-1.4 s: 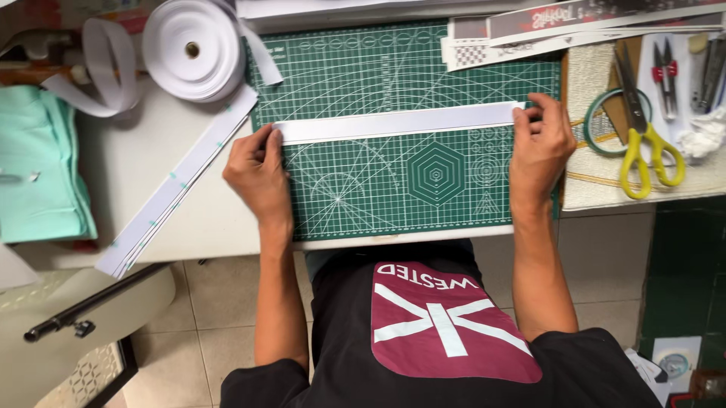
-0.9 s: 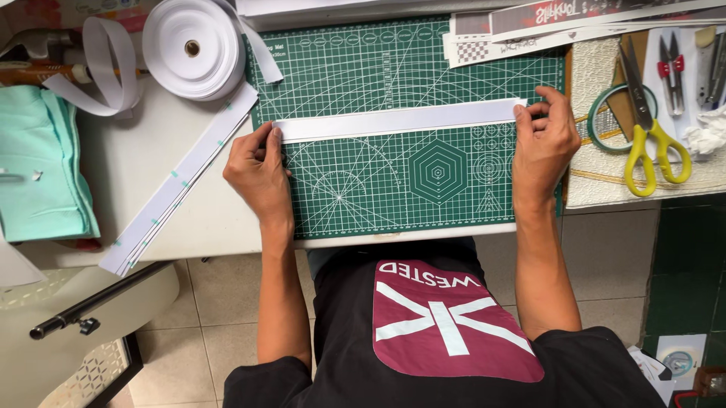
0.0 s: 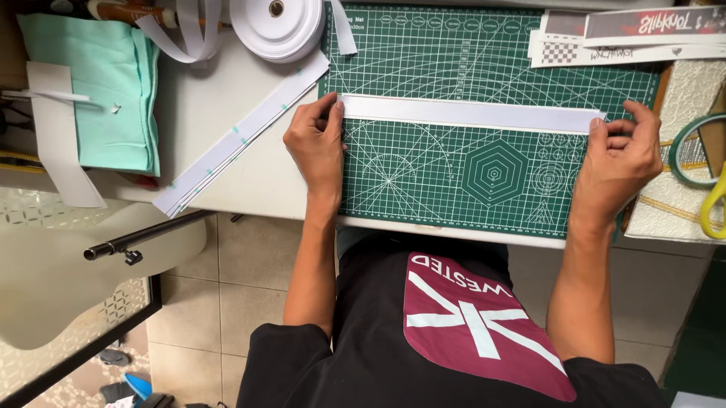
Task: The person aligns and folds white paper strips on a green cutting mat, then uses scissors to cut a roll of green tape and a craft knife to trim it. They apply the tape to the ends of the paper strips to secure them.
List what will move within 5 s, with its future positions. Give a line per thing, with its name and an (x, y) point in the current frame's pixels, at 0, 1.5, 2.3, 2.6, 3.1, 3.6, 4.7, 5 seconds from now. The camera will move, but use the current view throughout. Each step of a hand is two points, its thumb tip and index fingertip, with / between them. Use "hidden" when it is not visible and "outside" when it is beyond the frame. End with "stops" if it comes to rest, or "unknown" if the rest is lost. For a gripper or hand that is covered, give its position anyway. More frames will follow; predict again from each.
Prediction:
left hand: (339, 104)/(334, 93) (337, 101)/(333, 92) (322, 95)/(325, 86) (400, 132)/(397, 114) (468, 191)/(450, 118) stops
right hand: (599, 125)/(621, 108) (595, 124)/(621, 104) (598, 124)/(621, 105) (606, 122)/(619, 109) (493, 159)/(514, 127) (489, 160)/(511, 130) (493, 159)/(513, 128) (510, 149)/(530, 127)

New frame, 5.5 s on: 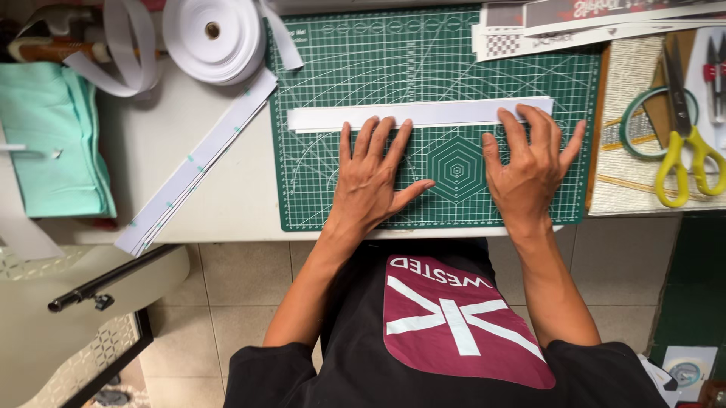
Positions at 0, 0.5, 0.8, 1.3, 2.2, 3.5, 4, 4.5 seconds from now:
yellow-handled scissors: (683, 136) (683, 136) (683, 136) (683, 136) (683, 136) (706, 148) (703, 160) outside
green tape roll: (658, 124) (658, 124) (658, 124) (658, 124) (658, 124) (658, 124) (649, 120) (683, 107)
left hand: (435, 185)/(406, 122) (436, 186)/(406, 123) (436, 185)/(407, 122) (437, 184)/(407, 120) (468, 149)/(443, 117) (533, 152)/(544, 136) (597, 150)/(623, 142) (628, 121)/(638, 111)
right hand: (484, 137)/(500, 120) (488, 137)/(500, 121) (489, 139)/(502, 121) (494, 139)/(504, 121) (481, 134)/(499, 114) (684, 171)/(720, 145) (663, 178)/(693, 151) (666, 210)/(707, 174)

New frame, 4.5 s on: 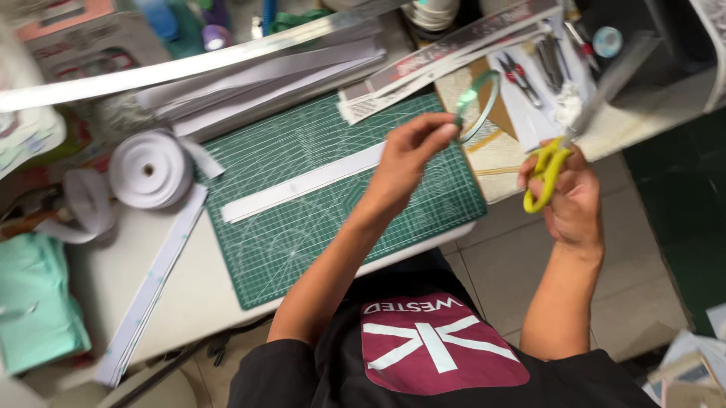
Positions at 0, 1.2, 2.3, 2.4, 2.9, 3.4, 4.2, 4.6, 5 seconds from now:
yellow-handled scissors: (564, 147) (412, 103) (398, 93) (397, 91) (380, 102) (410, 127) (513, 146) (508, 138) (504, 142)
green tape roll: (478, 107) (338, 126) (350, 127) (350, 127) (342, 142) (327, 146) (325, 154) (330, 151) (352, 161)
left hand: (453, 128)/(462, 119) (303, 156)/(316, 152) (308, 160)/(332, 146) (303, 160)/(330, 144) (323, 165)/(347, 153) (286, 146)/(302, 141) (286, 155)/(299, 151) (304, 156)/(315, 151) (315, 158)/(333, 158)
right hand: (531, 178)/(545, 143) (389, 132)/(393, 83) (385, 125)/(380, 93) (385, 127)/(381, 95) (375, 139)/(363, 114) (401, 147)/(392, 138) (518, 171)/(532, 141) (523, 161)/(526, 148) (408, 173)/(398, 153)

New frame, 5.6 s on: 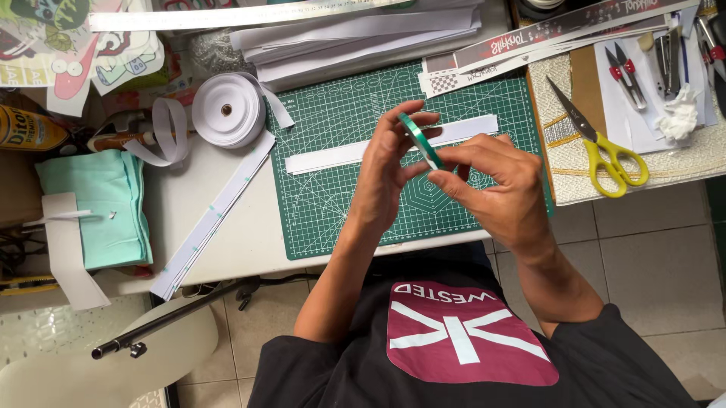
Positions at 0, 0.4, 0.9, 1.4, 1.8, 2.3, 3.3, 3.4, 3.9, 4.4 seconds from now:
green tape roll: (420, 141) (413, 148) (414, 144) (401, 150) stops
left hand: (388, 138)/(418, 106) (383, 128)/(423, 116) (377, 134)/(401, 111) (442, 168)/(407, 122) (428, 166)/(408, 123) (429, 169)/(401, 119) (426, 171)/(413, 122) stops
right hand: (429, 181)/(434, 160) (420, 188)/(422, 168) (433, 170)/(426, 151) (417, 167)/(417, 144) (418, 154)/(418, 145) (414, 161)/(417, 146) (419, 165)/(422, 155) (421, 165)/(424, 157) (419, 167)/(423, 155) (420, 164)/(429, 149)

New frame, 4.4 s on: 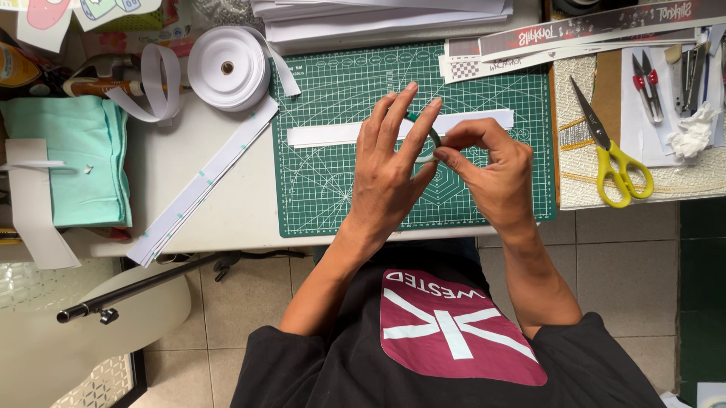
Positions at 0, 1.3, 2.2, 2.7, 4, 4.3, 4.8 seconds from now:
green tape roll: (416, 137) (420, 146) (425, 153) (435, 171) (429, 211) stops
left hand: (437, 160)/(438, 107) (434, 168)/(444, 105) (447, 183)/(449, 128) (455, 206)/(442, 135) (443, 218)/(457, 156) stops
right hand: (436, 153)/(447, 137) (451, 156)/(456, 151) (452, 151)/(465, 153) (465, 156)/(470, 153) (468, 153)/(466, 145) (477, 144)/(473, 142) (459, 153)/(460, 146)

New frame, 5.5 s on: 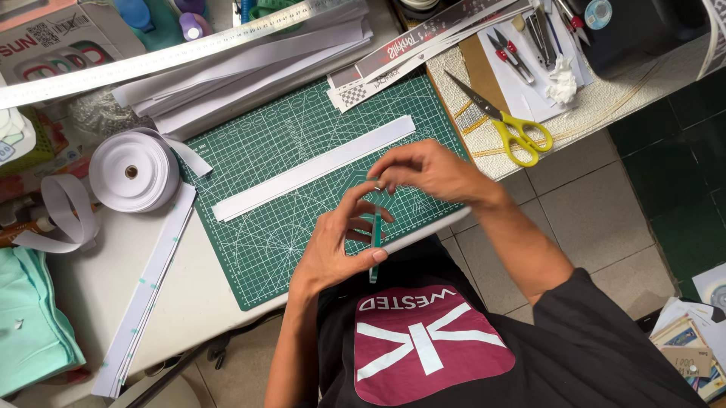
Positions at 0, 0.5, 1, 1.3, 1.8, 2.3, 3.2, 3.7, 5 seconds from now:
green tape roll: (375, 246) (356, 243) (345, 242) (349, 244) (352, 248) (356, 250) (357, 249) (358, 249) (354, 231)
red-grip thread snips: (509, 56) (513, 48) (426, 143) (382, 194) (378, 195) (375, 203) (377, 202) (375, 204) (387, 176)
left hand: (388, 254)/(381, 183) (364, 254)/(350, 172) (356, 257)/(337, 172) (363, 262)/(345, 175) (365, 264)/(347, 177) (371, 267)/(351, 179) (371, 269)/(356, 181) (372, 268)/(356, 179) (378, 257)/(348, 186)
right hand: (392, 176)/(382, 171) (505, 59)/(518, 39) (436, 133)/(417, 142) (384, 178)/(383, 204) (381, 185)/(378, 202) (378, 196)/(376, 209) (380, 199)/(379, 209) (378, 200)/(378, 212) (365, 194)/(363, 186)

